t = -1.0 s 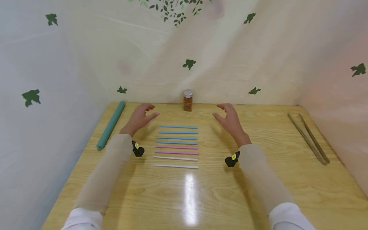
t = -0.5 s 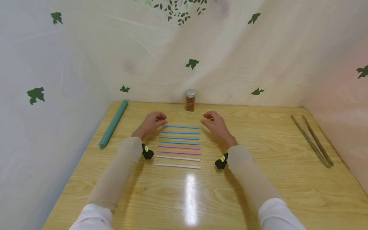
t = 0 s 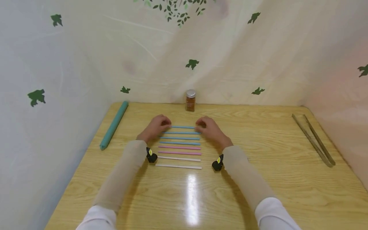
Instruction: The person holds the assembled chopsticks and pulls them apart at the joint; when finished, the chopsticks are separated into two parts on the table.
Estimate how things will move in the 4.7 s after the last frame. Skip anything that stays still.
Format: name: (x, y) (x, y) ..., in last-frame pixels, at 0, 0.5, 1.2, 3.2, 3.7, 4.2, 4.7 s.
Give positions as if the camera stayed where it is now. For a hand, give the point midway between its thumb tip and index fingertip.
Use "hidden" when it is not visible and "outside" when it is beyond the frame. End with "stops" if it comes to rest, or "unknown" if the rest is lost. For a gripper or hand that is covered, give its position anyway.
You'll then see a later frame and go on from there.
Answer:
blue chopstick tip half: (174, 127) (173, 127) (179, 123) (144, 120) (167, 118) (199, 114) (216, 116)
blue chopstick handle half: (191, 128) (191, 127) (196, 123) (228, 116) (228, 117) (237, 117) (240, 118)
left hand: (172, 125) (172, 126) (180, 124) (149, 120) (170, 118) (201, 114) (216, 116)
right hand: (196, 126) (197, 127) (198, 121) (227, 116) (227, 117) (236, 118) (236, 119)

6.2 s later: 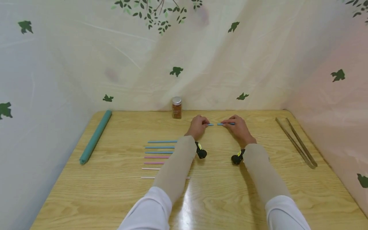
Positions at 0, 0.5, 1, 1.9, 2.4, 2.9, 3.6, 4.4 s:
blue chopstick tip half: (158, 142) (158, 142) (158, 142) (158, 142) (158, 142) (158, 142) (161, 143) (167, 138)
left hand: (209, 125) (209, 125) (209, 122) (185, 123) (169, 125) (159, 135) (161, 142) (168, 138)
right hand: (223, 124) (223, 124) (223, 122) (204, 121) (192, 128) (186, 134) (183, 142) (181, 135)

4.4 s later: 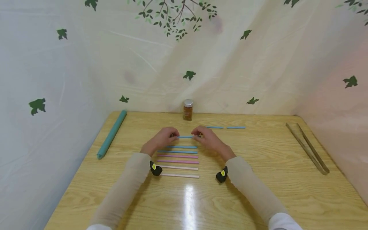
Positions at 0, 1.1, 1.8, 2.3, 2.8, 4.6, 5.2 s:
blue chopstick tip half: (180, 137) (181, 136) (183, 134) (183, 134) (182, 134) (156, 128) (184, 129)
blue chopstick handle half: (191, 137) (188, 136) (190, 134) (190, 134) (190, 134) (225, 129) (235, 129)
left hand: (180, 138) (184, 136) (184, 134) (183, 134) (182, 134) (159, 130) (185, 130)
right hand: (192, 136) (189, 137) (191, 135) (192, 135) (192, 135) (220, 129) (234, 130)

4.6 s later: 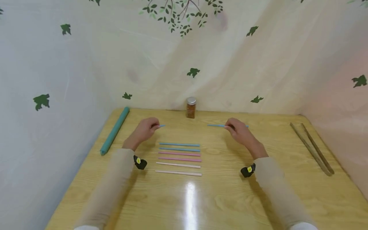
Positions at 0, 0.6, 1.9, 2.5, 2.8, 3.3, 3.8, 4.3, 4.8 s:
blue chopstick tip half: (159, 126) (187, 127) (221, 130) (222, 130) (223, 130) (223, 131) (220, 132) stops
blue chopstick handle half: (228, 127) (240, 128) (244, 130) stops
left hand: (162, 128) (188, 128) (219, 130) (221, 130) (222, 130) (222, 130) (223, 128) (218, 127) (199, 129)
right hand: (224, 128) (237, 129) (241, 131) (240, 131) (240, 131) (240, 131) (241, 128) (234, 125) (221, 131)

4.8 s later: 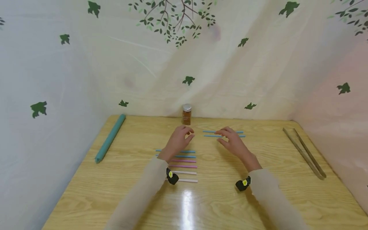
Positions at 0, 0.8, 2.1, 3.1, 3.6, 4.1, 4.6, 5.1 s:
blue chopstick tip half: (159, 151) (159, 151) (177, 148) (186, 146) (159, 138) (173, 138) (192, 139) (210, 140)
blue chopstick handle half: (187, 151) (187, 151) (193, 148) (193, 146) (220, 141) (222, 142) (238, 139) (243, 140)
left hand: (194, 135) (165, 147) (176, 148) (187, 147) (165, 139) (177, 139) (194, 139) (210, 140)
right hand: (216, 137) (196, 146) (194, 147) (191, 147) (213, 142) (217, 141) (234, 138) (239, 141)

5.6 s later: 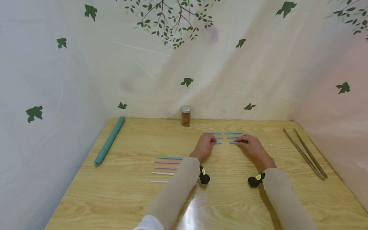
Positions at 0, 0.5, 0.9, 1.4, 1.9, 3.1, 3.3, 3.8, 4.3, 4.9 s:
left hand: (215, 142) (216, 142) (216, 142) (217, 142) (217, 142) (198, 142) (190, 143) (171, 148) (164, 156) (165, 158)
right hand: (236, 142) (235, 142) (234, 142) (235, 142) (235, 142) (221, 141) (215, 141) (200, 148) (191, 155) (190, 159)

